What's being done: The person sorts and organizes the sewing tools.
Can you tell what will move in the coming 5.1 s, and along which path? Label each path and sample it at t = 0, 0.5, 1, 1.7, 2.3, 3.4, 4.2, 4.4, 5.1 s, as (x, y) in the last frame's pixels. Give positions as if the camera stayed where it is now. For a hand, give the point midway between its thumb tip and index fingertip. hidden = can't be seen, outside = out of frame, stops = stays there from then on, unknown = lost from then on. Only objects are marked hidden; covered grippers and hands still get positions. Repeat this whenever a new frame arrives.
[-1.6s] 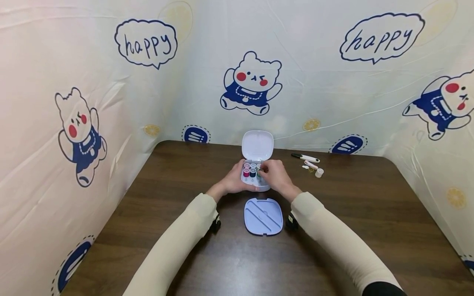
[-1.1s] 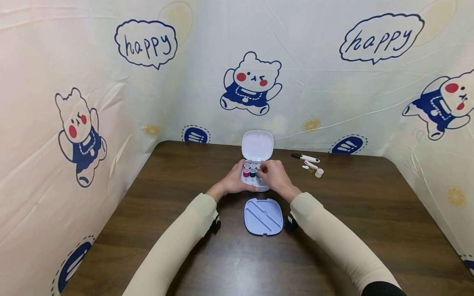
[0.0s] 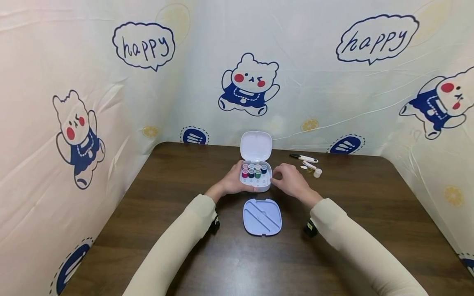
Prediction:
white thread spool: (317, 173) (317, 173) (317, 173) (317, 173) (314, 174) (284, 174) (267, 170) stops
right hand: (265, 178) (284, 179) (305, 176) (313, 169) (309, 171) (280, 170) (262, 166) (260, 167) (257, 170)

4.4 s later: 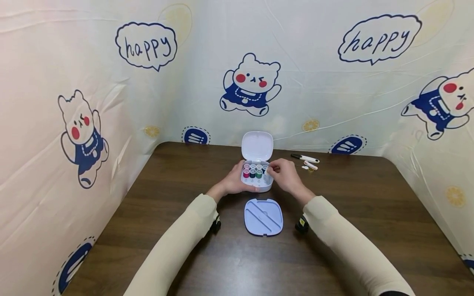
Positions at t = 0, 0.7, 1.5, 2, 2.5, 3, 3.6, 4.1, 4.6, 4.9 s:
right hand: (261, 167) (258, 170) (258, 172) (258, 173) (260, 175) (264, 180) (262, 188) (260, 193) (256, 204) (254, 209)

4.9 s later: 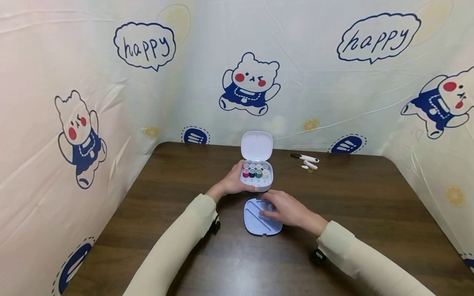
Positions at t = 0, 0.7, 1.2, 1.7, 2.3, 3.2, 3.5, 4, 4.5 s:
light blue divider tray: (263, 216) (263, 217) (263, 216) (265, 216) (271, 213) (277, 206) (278, 205) (282, 202) (284, 199)
right hand: (253, 208) (250, 213) (250, 215) (252, 215) (258, 210) (265, 204) (266, 202) (270, 198) (271, 197)

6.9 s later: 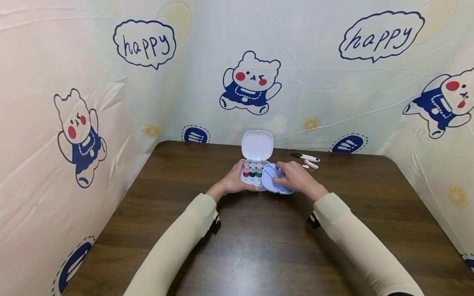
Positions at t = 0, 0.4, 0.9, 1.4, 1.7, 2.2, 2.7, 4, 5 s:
light blue divider tray: (278, 178) (276, 174) (271, 173) (266, 173) (263, 172) (257, 172) stops
right hand: (267, 175) (266, 171) (262, 169) (256, 169) (253, 170) (247, 168) stops

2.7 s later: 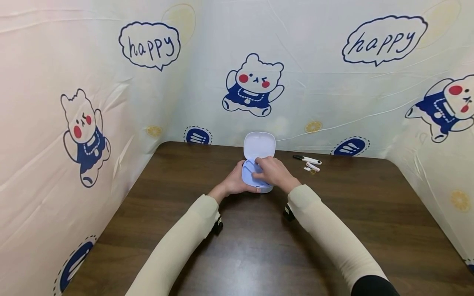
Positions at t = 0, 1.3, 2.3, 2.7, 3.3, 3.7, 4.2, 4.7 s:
right hand: (247, 170) (248, 169) (246, 170) (247, 172) (252, 177) (258, 177) (275, 174) (291, 174)

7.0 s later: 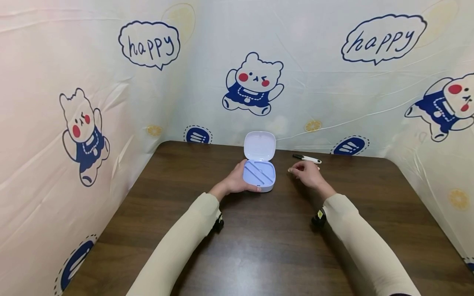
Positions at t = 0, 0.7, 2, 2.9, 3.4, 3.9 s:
gold thimble ring: (290, 170) (272, 166) (262, 165) stops
right hand: (284, 170) (265, 166) (262, 164) (282, 169) (295, 168) (300, 171)

